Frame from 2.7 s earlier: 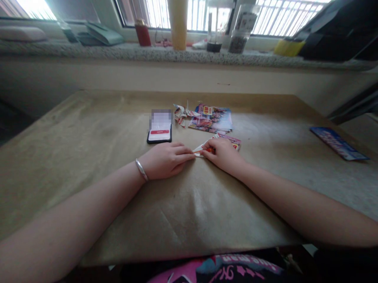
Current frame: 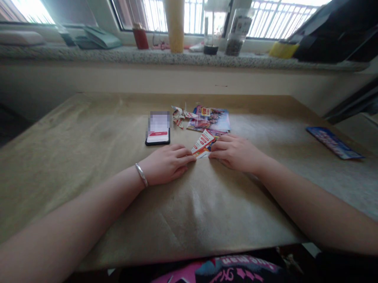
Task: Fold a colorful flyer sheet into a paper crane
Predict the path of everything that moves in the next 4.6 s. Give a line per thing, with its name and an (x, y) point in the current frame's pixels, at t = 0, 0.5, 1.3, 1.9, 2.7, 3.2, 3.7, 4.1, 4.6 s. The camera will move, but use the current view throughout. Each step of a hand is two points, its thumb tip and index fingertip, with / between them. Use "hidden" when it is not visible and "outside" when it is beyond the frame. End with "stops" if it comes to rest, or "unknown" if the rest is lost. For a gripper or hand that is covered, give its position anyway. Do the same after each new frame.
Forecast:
left hand: (186, 167)/(197, 160) (182, 164)/(193, 162) (176, 164)/(188, 165) (174, 164)/(185, 168) (174, 164)/(185, 168) (174, 163)/(181, 167) (180, 163)/(193, 160) stops
right hand: (216, 158)/(209, 158) (222, 156)/(212, 158) (235, 151)/(221, 157) (238, 150)/(226, 156) (235, 146)/(231, 150) (222, 152)/(219, 145) (220, 150)/(210, 146) (219, 147)/(206, 140) (223, 138)/(213, 139)

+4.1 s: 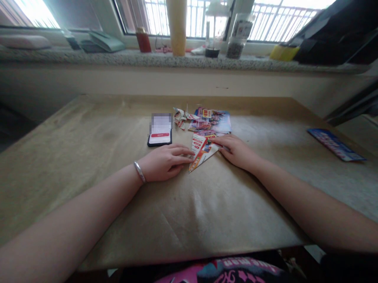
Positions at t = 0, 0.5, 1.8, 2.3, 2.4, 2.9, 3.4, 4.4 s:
left hand: (182, 165)/(196, 164) (182, 165)/(197, 162) (185, 165)/(195, 161) (183, 161)/(195, 149) (183, 161)/(194, 151) (185, 166)/(192, 154) (186, 163)/(192, 156) (177, 150)/(178, 149)
right hand: (221, 149)/(208, 141) (224, 139)/(215, 140) (207, 154)/(200, 143) (208, 157)/(201, 149) (209, 159)/(201, 151) (215, 166)/(210, 161) (222, 158)/(214, 158) (223, 151)/(219, 148)

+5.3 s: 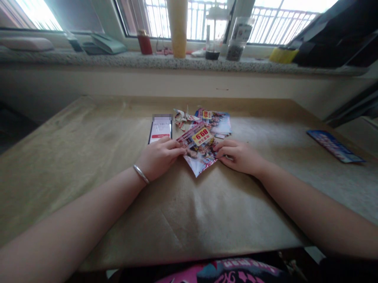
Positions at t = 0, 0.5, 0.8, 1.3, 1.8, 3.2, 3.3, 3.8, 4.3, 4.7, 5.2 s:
left hand: (181, 153)/(186, 154) (189, 169)/(193, 167) (188, 173)/(191, 170) (189, 172)/(193, 167) (186, 171)/(187, 169) (184, 157)/(179, 159) (184, 156)/(179, 158) (183, 155)/(179, 156) (190, 166)/(188, 163) stops
right hand: (220, 157)/(218, 160) (217, 161)/(211, 163) (215, 164)/(211, 168) (213, 163)/(210, 167) (212, 162)/(212, 166) (208, 161)/(202, 160) (208, 160)/(202, 158) (208, 160)/(203, 160) (207, 161)/(203, 161) (209, 159)/(204, 158) (210, 158)/(204, 158)

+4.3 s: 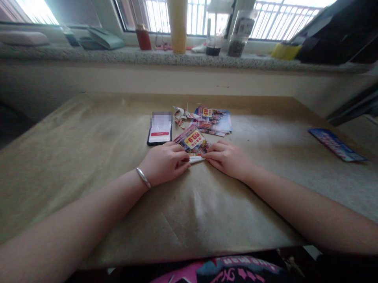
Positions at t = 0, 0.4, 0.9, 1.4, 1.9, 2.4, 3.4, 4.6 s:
left hand: (189, 164)/(187, 161) (189, 163)/(189, 158) (189, 163)/(189, 159) (189, 163)/(190, 158) (189, 162)/(191, 157) (193, 164)/(196, 157) (195, 168)/(201, 156) (196, 171)/(204, 158)
right hand: (207, 160)/(203, 159) (209, 157)/(204, 157) (210, 157)/(203, 156) (210, 157)/(203, 157) (209, 158)/(204, 156) (212, 156)/(210, 157) (215, 156)/(211, 157) (213, 160)/(205, 159)

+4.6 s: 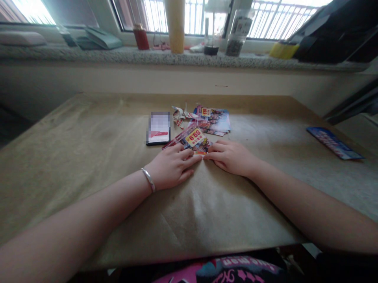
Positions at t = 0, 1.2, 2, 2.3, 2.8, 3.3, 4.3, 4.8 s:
left hand: (195, 171)/(202, 158) (195, 171)/(202, 158) (195, 171)/(202, 158) (195, 171)/(202, 158) (194, 171)/(202, 158) (195, 169)/(203, 159) (180, 165)/(190, 167) (177, 165)/(185, 171)
right hand: (212, 159)/(204, 159) (230, 153)/(218, 157) (233, 151)/(223, 156) (230, 150)/(224, 154) (218, 158)/(206, 160) stops

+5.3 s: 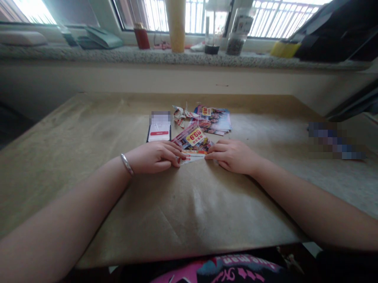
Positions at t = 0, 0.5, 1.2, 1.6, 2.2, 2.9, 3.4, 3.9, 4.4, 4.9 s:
colorful flyer sheet: (194, 143) (194, 143) (193, 143) (194, 143) (195, 143) (208, 151) (209, 148) (210, 149) (208, 142) (205, 148)
left hand: (173, 162)/(180, 171) (171, 162)/(177, 171) (175, 163)/(185, 168) (175, 161)/(179, 168) (185, 164)/(191, 160) (187, 164)/(200, 168) (185, 161)/(196, 159) (185, 161)/(195, 150) (184, 161)/(196, 152) (188, 166)/(200, 155)
right hand: (216, 159)/(206, 159) (216, 158)/(207, 160) (217, 158)/(203, 160) (227, 151)/(219, 157) (231, 145)/(226, 150) (221, 142)/(214, 129) (224, 146)/(221, 130) (226, 142)/(218, 139) (227, 139)/(217, 130) (220, 149)/(219, 146)

